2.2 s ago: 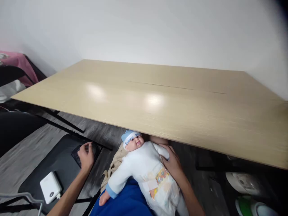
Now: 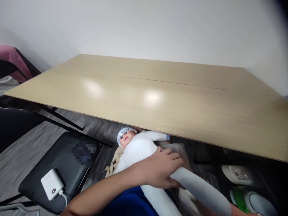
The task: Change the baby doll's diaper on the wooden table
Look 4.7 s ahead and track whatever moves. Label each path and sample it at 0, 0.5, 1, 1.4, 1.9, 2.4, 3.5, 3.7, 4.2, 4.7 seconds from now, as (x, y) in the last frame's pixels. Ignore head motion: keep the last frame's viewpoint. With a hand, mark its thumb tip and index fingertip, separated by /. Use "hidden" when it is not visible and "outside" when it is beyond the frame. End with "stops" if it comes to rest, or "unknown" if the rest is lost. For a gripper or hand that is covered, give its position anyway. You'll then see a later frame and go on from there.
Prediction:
baby doll in white outfit and blue hat: (145, 156) (142, 160) (144, 160) (145, 165) (142, 170) (150, 179) (165, 101) (166, 90) (169, 77) (169, 77)
white diaper with orange print: hidden hidden (164, 149) (191, 156) (191, 156) (191, 156) hidden hidden hidden hidden
left hand: (183, 188)/(182, 171) (179, 196)/(180, 177) (181, 201)/(182, 181) (181, 214)/(183, 194) (157, 202)/(162, 195) (126, 170)/(118, 151) (146, 95)/(142, 89) (149, 85)/(145, 81) (150, 76)/(147, 70) (149, 77)/(146, 72)

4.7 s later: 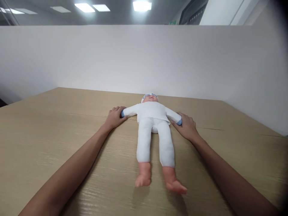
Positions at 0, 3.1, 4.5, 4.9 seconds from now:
baby doll in white outfit and blue hat: (153, 115) (154, 124) (155, 118) (153, 110)
white diaper with orange print: hidden outside outside (152, 215)
left hand: (129, 116)/(126, 109) outside (168, 170)/(172, 164) (184, 146)/(187, 131)
right hand: (172, 121)/(176, 113) outside/(146, 190) outside/(147, 188) (143, 191)/(144, 163)

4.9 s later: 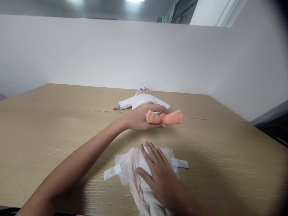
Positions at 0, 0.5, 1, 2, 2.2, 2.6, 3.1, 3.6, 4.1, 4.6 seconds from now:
baby doll in white outfit and blue hat: (145, 101) (142, 100) (141, 100) (145, 100) (145, 103) (144, 108) (144, 108) (143, 119) stops
white diaper with orange print: (145, 180) (146, 144) (143, 137) (146, 137) (146, 137) (146, 137) (146, 137) (145, 128) (143, 110) (143, 125)
left hand: (168, 128)/(171, 117) (163, 109)/(165, 100) (160, 107)/(162, 100) (160, 121)/(160, 111) (159, 130)/(161, 116) (120, 141)/(135, 133) (130, 140)/(136, 138) (134, 130)/(135, 130) (136, 98)/(134, 99) (137, 111)/(133, 114)
right hand: (139, 167)/(139, 147) (139, 116)/(141, 109) (147, 111)/(144, 113) (152, 127)/(158, 112) (153, 124)/(156, 110) (167, 135)/(157, 133) (168, 135)/(159, 137) (161, 132)/(159, 133) (152, 99)/(153, 102) (153, 108)/(152, 114)

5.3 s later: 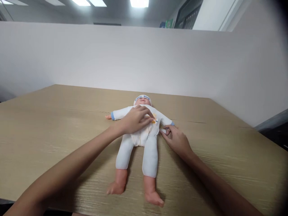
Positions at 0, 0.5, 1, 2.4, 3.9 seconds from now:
white diaper with orange print: (142, 133) (141, 133) (138, 133) (134, 129) (130, 130)
left hand: (152, 119)/(152, 118) (158, 131)/(156, 121) (155, 131)/(156, 116) (123, 125)/(121, 124) (119, 115)/(112, 121)
right hand: (162, 132)/(163, 130) (163, 130)/(168, 136) (150, 117)/(153, 122) (137, 114)/(134, 114) (129, 123)/(126, 109)

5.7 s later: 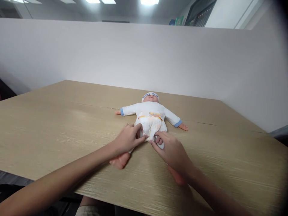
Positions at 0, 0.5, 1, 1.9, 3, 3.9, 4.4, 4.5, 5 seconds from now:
left hand: (148, 136)/(140, 136) (147, 136)/(143, 137) (145, 132)/(137, 129) (145, 134)/(142, 134) (143, 126)/(142, 131) (148, 133)/(147, 131) (146, 129)/(147, 130) (144, 128)/(144, 129) (132, 120)/(130, 110)
right hand: (153, 139)/(156, 142) (153, 144)/(152, 139) (155, 137)/(162, 133) (155, 137)/(157, 140) (157, 134)/(160, 138) (154, 135)/(160, 140) (156, 134)/(154, 133) (156, 135)/(155, 133) (177, 126)/(178, 122)

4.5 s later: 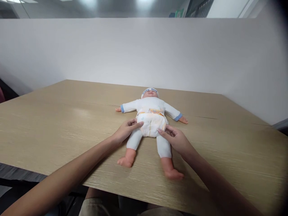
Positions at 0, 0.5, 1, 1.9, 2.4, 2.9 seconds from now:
baby doll in white outfit and blue hat: (151, 112) (151, 112) (152, 114) outside outside outside
white diaper with orange print: (151, 123) (152, 124) (153, 128) outside outside outside
left hand: (145, 122)/(145, 124) (133, 116)/(130, 106) (134, 109)/(132, 106) unknown
right hand: (157, 129)/(155, 128) (177, 121)/(179, 117) (167, 112)/(168, 108) outside outside outside

